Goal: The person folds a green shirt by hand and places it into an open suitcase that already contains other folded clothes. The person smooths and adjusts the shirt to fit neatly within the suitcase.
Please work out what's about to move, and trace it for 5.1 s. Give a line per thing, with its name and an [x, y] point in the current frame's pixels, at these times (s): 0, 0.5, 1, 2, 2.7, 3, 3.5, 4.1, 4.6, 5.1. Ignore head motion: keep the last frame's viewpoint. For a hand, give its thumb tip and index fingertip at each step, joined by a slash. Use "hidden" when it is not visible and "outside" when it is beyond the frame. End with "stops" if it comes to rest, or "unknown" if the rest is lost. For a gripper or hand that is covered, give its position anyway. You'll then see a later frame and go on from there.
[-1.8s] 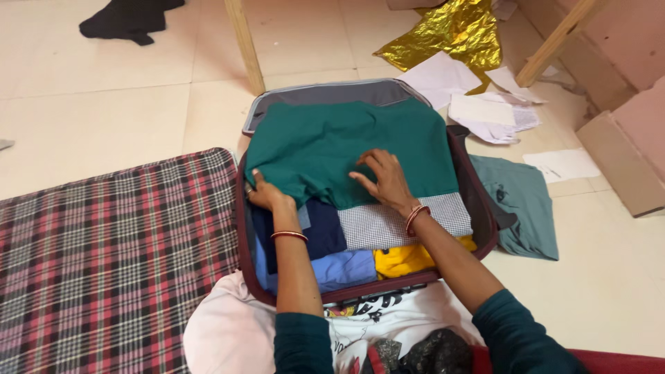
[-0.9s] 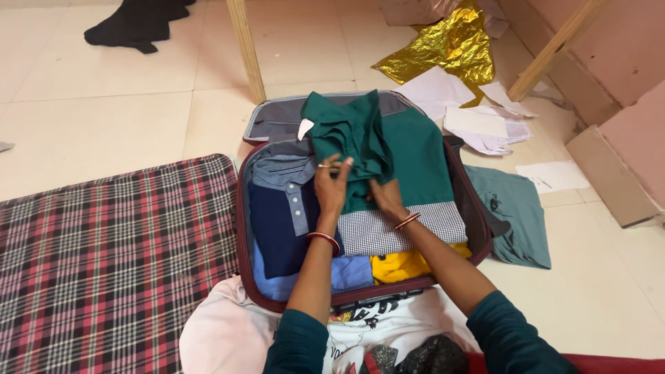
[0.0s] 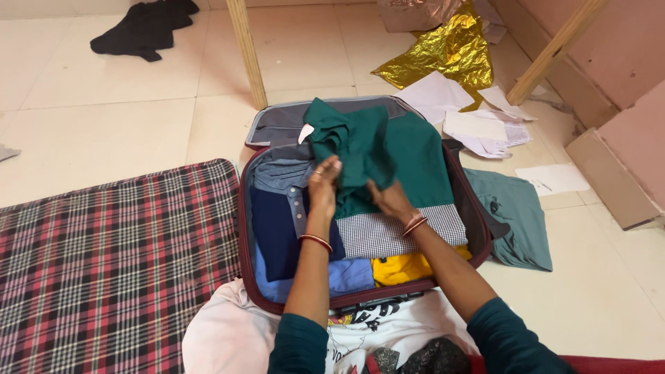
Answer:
dark green shirt: [376, 156] [376, 157] [381, 156] [362, 162] [363, 161] [360, 159] [337, 158] [343, 161] [358, 161] [361, 171]
left hand: [338, 165]/[336, 159] [333, 162]/[326, 151] [350, 166]/[348, 165] [390, 187]/[372, 168] [323, 155]/[330, 159] [252, 170]/[264, 153] [301, 151]/[313, 140] [380, 207]/[367, 167] [269, 180]/[267, 171] [324, 162]/[312, 138]
right hand: [369, 182]/[371, 183] [413, 146]/[437, 132] [382, 160]/[385, 167] [430, 148]/[423, 143] [381, 172]/[387, 179] [475, 142]/[460, 138] [353, 192]/[361, 160] [436, 146]/[424, 140] [466, 151]/[455, 139] [413, 148]/[427, 140]

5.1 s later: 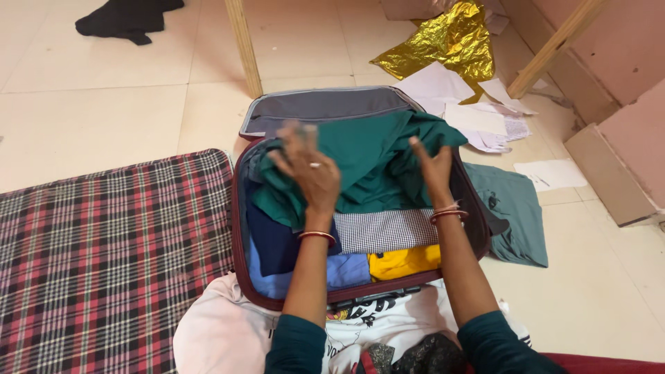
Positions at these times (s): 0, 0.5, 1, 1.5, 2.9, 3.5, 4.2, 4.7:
dark green shirt: [359, 164] [344, 162] [345, 164] [355, 172] [359, 166] [346, 165] [350, 171] [340, 161]
left hand: [321, 155]/[309, 130] [366, 179]/[381, 153] [358, 165]/[359, 165] [321, 142]/[322, 138] [330, 157]/[329, 160] [243, 148]/[254, 159] [320, 161]/[312, 157] [238, 152]/[225, 147]
right hand: [413, 142]/[426, 134] [398, 163]/[421, 137] [414, 153]/[419, 158] [435, 145]/[435, 142] [357, 177]/[373, 138] [457, 132]/[457, 144] [360, 182]/[359, 178] [449, 148]/[456, 124]

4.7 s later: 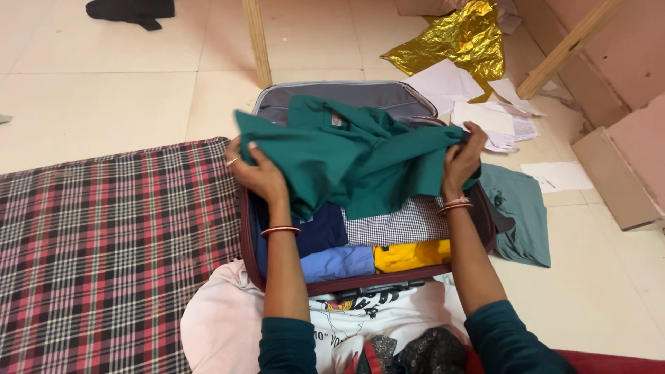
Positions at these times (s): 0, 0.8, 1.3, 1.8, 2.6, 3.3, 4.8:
dark green shirt: [351, 156] [360, 170] [359, 167] [371, 174] [367, 171] [356, 183] [373, 166]
left hand: [251, 142]/[239, 137] [321, 149]/[295, 133] [304, 151]/[294, 139] [358, 178]/[339, 199] [300, 179]/[285, 169] [304, 163]/[288, 160] [327, 133]/[304, 118]
right hand: [459, 148]/[468, 123] [389, 158]/[396, 147] [417, 138]/[421, 137] [406, 187]/[406, 178] [417, 142]/[416, 133] [370, 194]/[368, 176] [425, 117]/[436, 113]

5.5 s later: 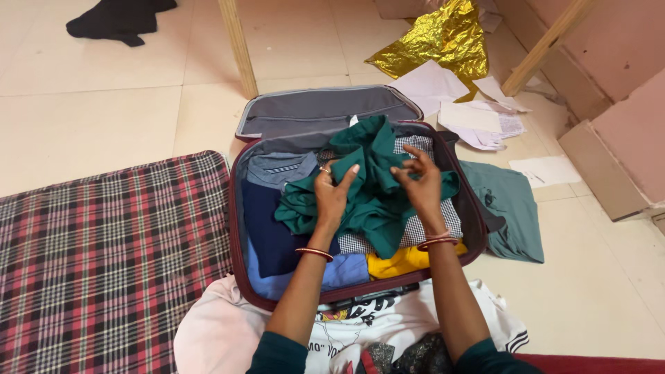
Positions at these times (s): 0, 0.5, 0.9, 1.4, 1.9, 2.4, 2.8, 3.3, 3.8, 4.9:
dark green shirt: [366, 189] [366, 188] [364, 188] [363, 188] [360, 189] [366, 183] [359, 168] [385, 166] [359, 201] [358, 199]
left hand: [357, 168]/[352, 163] [350, 166]/[351, 165] [364, 173]/[359, 171] [360, 170]/[359, 167] [346, 164]/[345, 156] [351, 168]/[336, 153] [381, 180]/[380, 168] [379, 228]/[398, 218] [338, 212]/[337, 205] [389, 180]/[386, 172]
right hand: [392, 172]/[402, 154] [395, 172]/[409, 155] [370, 180]/[374, 169] [370, 177]/[369, 160] [362, 174]/[358, 162] [385, 113]/[387, 101] [392, 76]/[395, 69] [465, 41]/[466, 44] [429, 135]/[435, 133] [457, 128]/[463, 129]

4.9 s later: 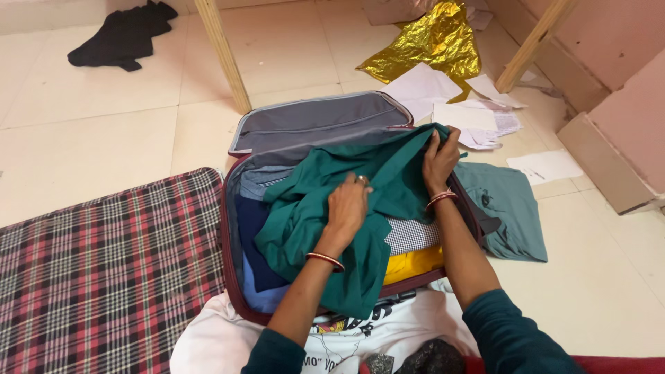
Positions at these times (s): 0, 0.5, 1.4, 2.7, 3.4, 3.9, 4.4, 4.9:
dark green shirt: [343, 208] [345, 206] [345, 206] [323, 226] [327, 212] [334, 211] [341, 195] [326, 183]
left hand: [372, 187]/[368, 179] [358, 167]/[354, 163] [357, 155]/[351, 149] [355, 176]/[356, 169] [396, 217]/[362, 177] [381, 288]/[343, 230] [294, 207]/[294, 196] [352, 227]/[355, 205]
right hand: [437, 131]/[445, 131] [437, 130]/[444, 132] [433, 128]/[442, 131] [354, 181]/[348, 160] [387, 151]/[393, 141] [399, 152]/[404, 141] stops

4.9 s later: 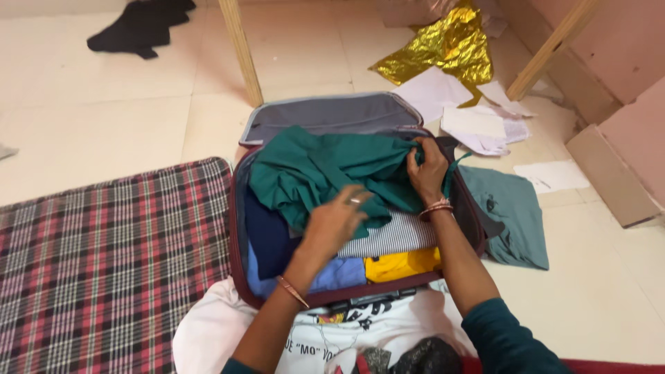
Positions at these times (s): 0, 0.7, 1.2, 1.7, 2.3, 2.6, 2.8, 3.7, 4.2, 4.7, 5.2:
dark green shirt: [338, 175] [327, 176] [324, 192] [324, 222] [324, 207] [320, 214] [321, 210] [327, 206] [332, 202] [329, 205] [317, 216]
left hand: [361, 219]/[365, 197] [270, 217]/[269, 219] [353, 182]/[348, 171] [372, 201]/[365, 185] [300, 169]/[300, 154] [359, 180]/[362, 171] [386, 189]/[371, 179] [358, 181]/[351, 173] [329, 155]/[323, 148] [339, 154]/[339, 150] [374, 175]/[377, 168]
right hand: [414, 147]/[416, 140] [437, 147]/[436, 140] [432, 151]/[431, 144] [416, 167]/[414, 160] [422, 149]/[422, 142] [423, 149]/[422, 142] [422, 150]/[422, 143] [425, 150]/[424, 142] [421, 149]/[415, 139] [407, 148]/[411, 146] [375, 180]/[372, 160]

